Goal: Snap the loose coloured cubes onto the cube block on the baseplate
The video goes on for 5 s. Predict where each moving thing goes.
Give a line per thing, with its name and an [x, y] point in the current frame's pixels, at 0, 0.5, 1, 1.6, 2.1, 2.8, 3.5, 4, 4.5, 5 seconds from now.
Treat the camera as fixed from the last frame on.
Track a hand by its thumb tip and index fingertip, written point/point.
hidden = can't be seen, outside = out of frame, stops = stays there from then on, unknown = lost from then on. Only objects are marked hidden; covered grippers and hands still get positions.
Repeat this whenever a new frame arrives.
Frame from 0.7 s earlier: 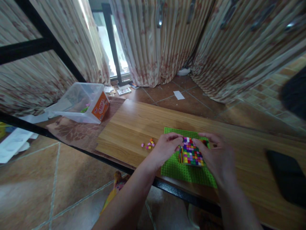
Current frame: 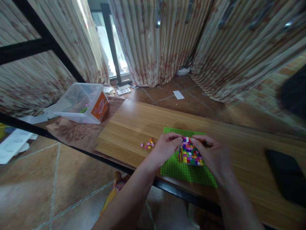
small yellow cube: hidden [170, 142] [177, 143] [196, 139] [192, 140] [193, 139] hidden hidden hidden hidden
small green cube: hidden [169, 137] [177, 137] [170, 137] hidden hidden hidden hidden [197, 140] [195, 141]
left hand: [184, 140]/[186, 142] [173, 123]/[181, 130] [167, 118]/[186, 124] [172, 122]/[181, 127] [181, 132]/[181, 135] [181, 133]/[182, 135] [174, 122]/[190, 127] [181, 129]/[196, 130] [172, 123]/[181, 124] [172, 123]/[179, 124]
right hand: [191, 139]/[190, 139] [198, 137]/[195, 136] [176, 144]/[176, 143] [198, 139]/[195, 141] [193, 141]/[192, 141] [191, 141]/[190, 138] [180, 143]/[177, 140] [185, 143]/[181, 144] [200, 140]/[197, 140] [195, 141]/[194, 141]

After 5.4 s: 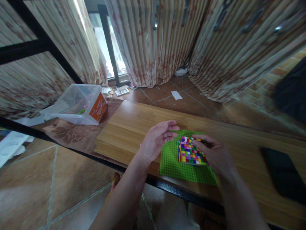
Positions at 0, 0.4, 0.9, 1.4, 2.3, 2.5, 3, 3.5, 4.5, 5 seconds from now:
bunch of small coloured cubes: [147, 145] [147, 145] [147, 145] hidden hidden [152, 137] [172, 144] [169, 144] [180, 141] hidden
left hand: [170, 123]/[177, 124] [159, 119]/[165, 119] [132, 115]/[135, 116] [129, 117]/[131, 117] [138, 135]/[136, 135] [142, 149]/[139, 148] [155, 137]/[154, 141] [170, 132]/[173, 129] [181, 126]/[186, 125] [209, 136]/[194, 142]
right hand: [192, 141]/[191, 138] [191, 140]/[191, 138] [154, 153]/[155, 143] [139, 142]/[142, 145] [143, 133]/[147, 142] [151, 121]/[156, 136] [176, 121]/[174, 132] [197, 126]/[179, 132] [203, 139]/[197, 138] [197, 140]/[193, 137]

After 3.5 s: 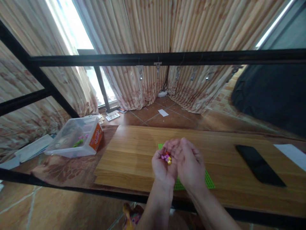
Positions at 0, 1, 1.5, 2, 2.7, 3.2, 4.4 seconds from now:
left hand: [166, 147]/[167, 144] [173, 141]/[176, 140] [193, 145]/[185, 151] [188, 144]/[181, 149] [181, 141]/[176, 146] [182, 141]/[177, 147] [195, 146]/[188, 153]
right hand: [183, 139]/[172, 146] [190, 148]/[187, 148] [187, 150]/[184, 148] [194, 147]/[191, 147] [187, 150]/[185, 151] [184, 151]/[182, 148] [191, 147]/[188, 148]

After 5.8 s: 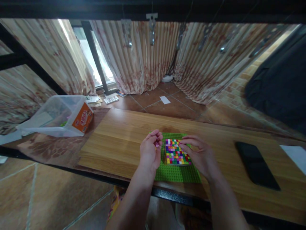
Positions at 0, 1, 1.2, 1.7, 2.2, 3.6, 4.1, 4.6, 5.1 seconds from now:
bunch of small coloured cubes: [156, 144] [160, 147] hidden hidden hidden hidden hidden [159, 145] [165, 146]
small orange cube: hidden hidden hidden hidden hidden hidden hidden [160, 139] [168, 140]
left hand: [159, 138]/[158, 131] [161, 135]/[162, 133] [162, 133]/[164, 133] [172, 133]/[175, 136] [178, 136]/[178, 135] [164, 132]/[167, 135] [166, 132]/[168, 135] [155, 129]/[164, 131] [155, 127]/[170, 129]
right hand: [180, 144]/[179, 144] [178, 141]/[177, 140] [178, 141]/[177, 140] [182, 141]/[177, 139] [183, 142]/[179, 143] [179, 143]/[181, 139] [179, 142]/[181, 140] [184, 140]/[185, 136] [172, 143]/[167, 140]

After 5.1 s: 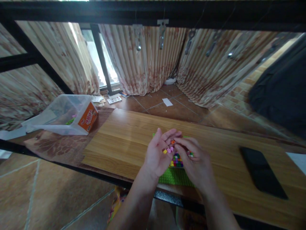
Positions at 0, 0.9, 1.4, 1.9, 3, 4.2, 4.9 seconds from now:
bunch of small coloured cubes: [169, 148] [163, 148] [163, 148] [162, 148] [161, 148] [167, 152] [152, 149]
small orange cube: [173, 142] [202, 142] [192, 147] [188, 144] [190, 143] hidden hidden
left hand: [160, 128]/[176, 131] [158, 128]/[170, 130] [159, 129]/[170, 131] [158, 129]/[170, 131] [158, 129]/[169, 132] [160, 129]/[177, 132] [148, 136]/[152, 135]
right hand: [177, 146]/[172, 142] [201, 142]/[198, 139] [191, 147]/[191, 149] [188, 146]/[186, 147] [189, 143]/[188, 143] [174, 150]/[169, 146] [200, 145]/[199, 144]

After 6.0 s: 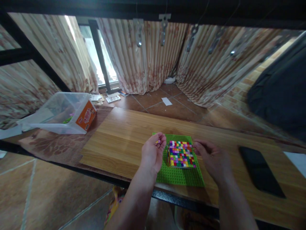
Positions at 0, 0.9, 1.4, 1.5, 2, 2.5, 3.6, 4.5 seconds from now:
small pink cube: hidden [165, 140] [177, 141] [180, 141] [173, 144] [171, 143] hidden hidden
left hand: [159, 136]/[161, 134] [159, 132]/[168, 133] [176, 142]/[178, 135] [172, 139]/[173, 135] [166, 145]/[168, 151] [168, 146]/[172, 152] [165, 137]/[168, 143] [169, 134]/[174, 136]
right hand: [194, 143]/[191, 143] [193, 142]/[190, 141] [179, 143]/[175, 141] [182, 142]/[178, 141] [175, 145]/[171, 147] [174, 145]/[172, 147] [176, 145]/[173, 146] [178, 145]/[175, 146]

